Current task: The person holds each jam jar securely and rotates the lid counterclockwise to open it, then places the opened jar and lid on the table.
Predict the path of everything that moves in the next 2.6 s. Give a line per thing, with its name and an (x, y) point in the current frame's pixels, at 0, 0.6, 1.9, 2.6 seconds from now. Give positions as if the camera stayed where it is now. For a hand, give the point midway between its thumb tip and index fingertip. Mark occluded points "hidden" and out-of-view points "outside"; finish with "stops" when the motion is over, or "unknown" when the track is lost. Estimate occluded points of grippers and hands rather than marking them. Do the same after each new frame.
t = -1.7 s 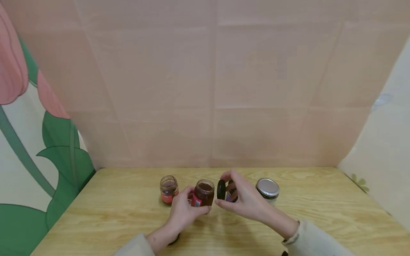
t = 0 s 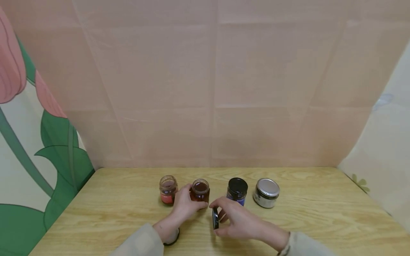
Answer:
black lid of the reddish-brown jam jar: (215, 218) (210, 222) (204, 228) (204, 228)
left hand: (209, 197) (209, 195) (208, 190) (211, 180)
right hand: (220, 220) (216, 223) (212, 232) (226, 214)

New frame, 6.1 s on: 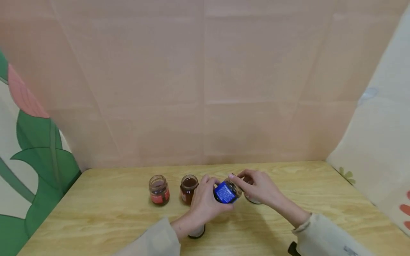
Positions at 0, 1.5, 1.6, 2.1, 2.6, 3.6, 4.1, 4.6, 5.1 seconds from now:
black lid of the blue-label jar: (234, 186) (233, 187) (233, 187) (235, 189) (234, 189) (241, 185) (247, 192) (246, 206) (240, 216)
right hand: (240, 178) (236, 185) (236, 186) (239, 182) (238, 186) (245, 185) (249, 192) (250, 206) (246, 216)

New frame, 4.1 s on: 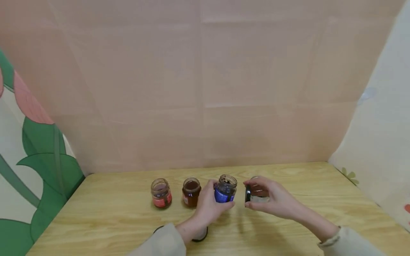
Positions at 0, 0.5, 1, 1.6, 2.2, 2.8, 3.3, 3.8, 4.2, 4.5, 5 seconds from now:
black lid of the blue-label jar: (248, 194) (247, 208) (241, 218) (236, 223) (231, 225) (230, 225) (234, 228) stops
left hand: (234, 193) (236, 195) (237, 196) (235, 193) (234, 192) (232, 186) (241, 176) (255, 173) (266, 176) (269, 184) (269, 186)
right hand: (250, 194) (252, 208) (248, 218) (244, 224) (241, 229) (240, 229) (252, 222) (281, 193) (289, 187) stops

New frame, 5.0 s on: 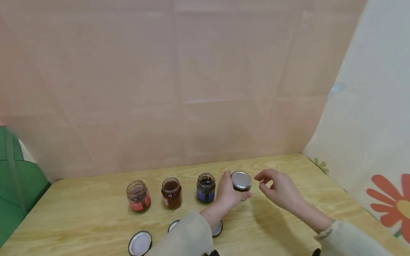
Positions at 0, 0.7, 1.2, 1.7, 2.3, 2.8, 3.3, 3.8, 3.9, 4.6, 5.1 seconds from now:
wide jam jar with white and blue label: (241, 187) (240, 187) (242, 190) (249, 192) (248, 193) stops
silver jar lid: (241, 180) (240, 180) (244, 183) (252, 185) stops
left hand: (249, 182) (249, 189) (251, 192) (257, 195) (258, 195) (257, 195) (257, 197) (260, 199) (259, 199) (256, 196) (257, 196)
right hand: (267, 182) (264, 185) (259, 180) (258, 183) (259, 184) (255, 182) (254, 184) (256, 186) (256, 186) (256, 178) (258, 187)

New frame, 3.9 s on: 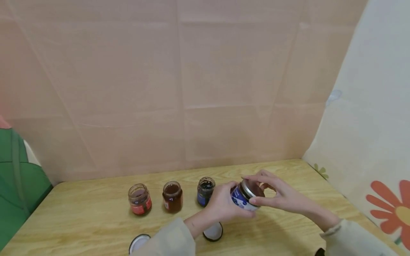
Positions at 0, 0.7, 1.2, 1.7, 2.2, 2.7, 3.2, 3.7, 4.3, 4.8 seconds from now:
wide jam jar with white and blue label: (245, 198) (244, 196) (245, 196) (244, 196) (242, 194) (244, 192) (242, 191) stops
silver jar lid: (252, 191) (250, 188) (252, 190) (251, 188) (253, 186) (263, 186) (262, 201) (258, 213) (256, 217) (256, 222)
left hand: (259, 203) (256, 200) (257, 200) (257, 200) (255, 199) (253, 195) (250, 191) (250, 191) (247, 191) (247, 191)
right hand: (255, 190) (255, 182) (258, 191) (257, 189) (259, 186) (268, 188) (266, 202) (263, 213) (262, 216) (265, 225)

